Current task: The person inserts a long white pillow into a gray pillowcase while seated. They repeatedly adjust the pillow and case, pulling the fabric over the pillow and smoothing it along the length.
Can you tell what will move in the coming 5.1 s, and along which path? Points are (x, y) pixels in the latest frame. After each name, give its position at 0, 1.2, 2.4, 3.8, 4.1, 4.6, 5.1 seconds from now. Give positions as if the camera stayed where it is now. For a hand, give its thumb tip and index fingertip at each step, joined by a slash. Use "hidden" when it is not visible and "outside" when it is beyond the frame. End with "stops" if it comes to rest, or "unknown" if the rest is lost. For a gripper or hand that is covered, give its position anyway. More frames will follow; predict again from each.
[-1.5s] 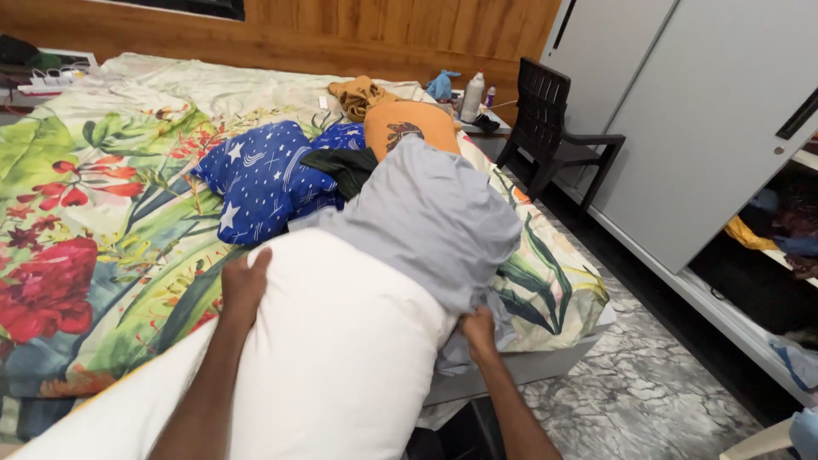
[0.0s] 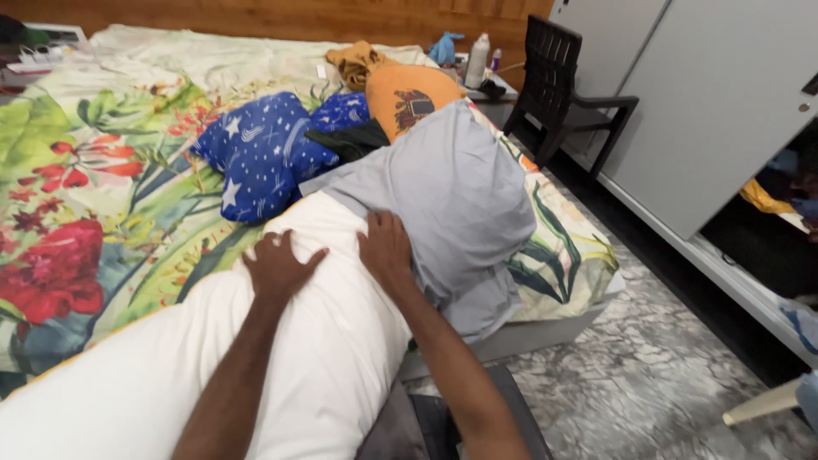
gray pillowcase: (445, 204) (451, 204) (442, 208) (443, 208) (443, 214) (442, 216) (446, 223)
left hand: (322, 255)/(284, 235) (319, 243)/(309, 256) (304, 250)/(292, 250) (290, 252)/(278, 250) (280, 254)/(270, 252) stops
right hand: (357, 235)/(370, 217) (355, 174)/(359, 176) (388, 240)/(391, 233) (427, 292)/(434, 296) (394, 327)/(403, 332) (428, 318)/(432, 316) (425, 341)/(432, 337)

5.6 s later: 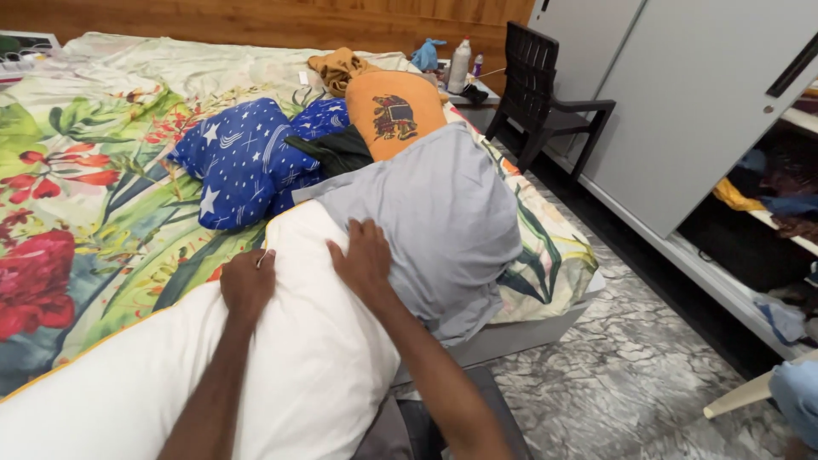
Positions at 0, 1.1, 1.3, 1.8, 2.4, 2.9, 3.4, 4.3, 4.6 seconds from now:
long white pillow: (281, 339) (254, 356) (256, 354) (243, 350) (252, 343) (251, 336) (251, 340) (204, 325) (191, 327)
gray pillowcase: (435, 224) (424, 225) (416, 222) (420, 222) (427, 222) (432, 211) (510, 253) (440, 265) (413, 270)
left hand: (272, 253)/(268, 257) (275, 250)/(274, 260) (275, 252)/(273, 259) (391, 422)/(392, 386) (343, 417)/(351, 378) (269, 411)/(282, 393) (108, 246)/(116, 232) (367, 235)/(327, 214) (301, 222)/(306, 215)
right hand: (331, 244)/(350, 229) (328, 229)/(326, 231) (320, 247)/(320, 247) (452, 254)/(464, 264) (452, 268)/(449, 288) (458, 225)/(468, 223) (443, 186)/(457, 187) (385, 294)/(388, 293) (309, 301)/(308, 299)

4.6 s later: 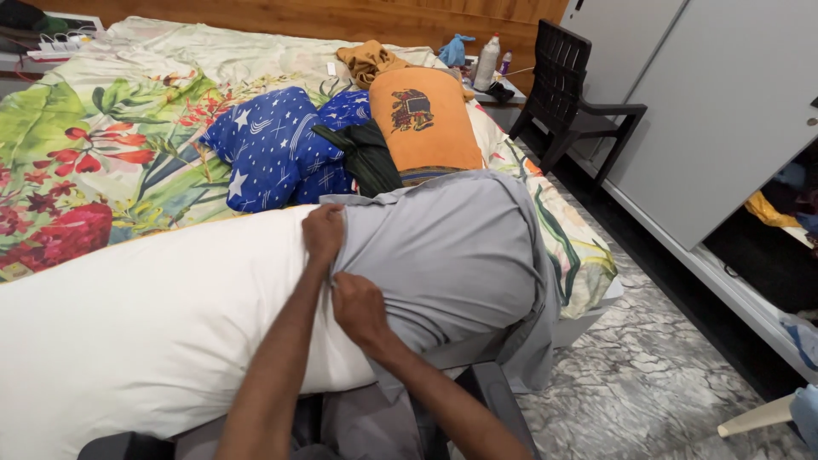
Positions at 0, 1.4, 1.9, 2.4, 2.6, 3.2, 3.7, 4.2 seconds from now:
long white pillow: (230, 307) (199, 311) (194, 319) (198, 317) (195, 314) (202, 315) (202, 315) (195, 317)
gray pillowcase: (441, 262) (423, 271) (419, 279) (420, 276) (418, 275) (425, 279) stops
left hand: (333, 211)/(338, 204) (315, 238)/(309, 218) (311, 249)/(310, 231) (306, 254)/(313, 242) (307, 256)/(315, 241) stops
right hand: (341, 287)/(340, 286) (345, 390)/(356, 384) (414, 247)/(436, 229) (345, 272)/(358, 236) (439, 234)/(461, 215) (361, 244)/(376, 215) (380, 279)/(394, 241) (486, 268)/(513, 259)

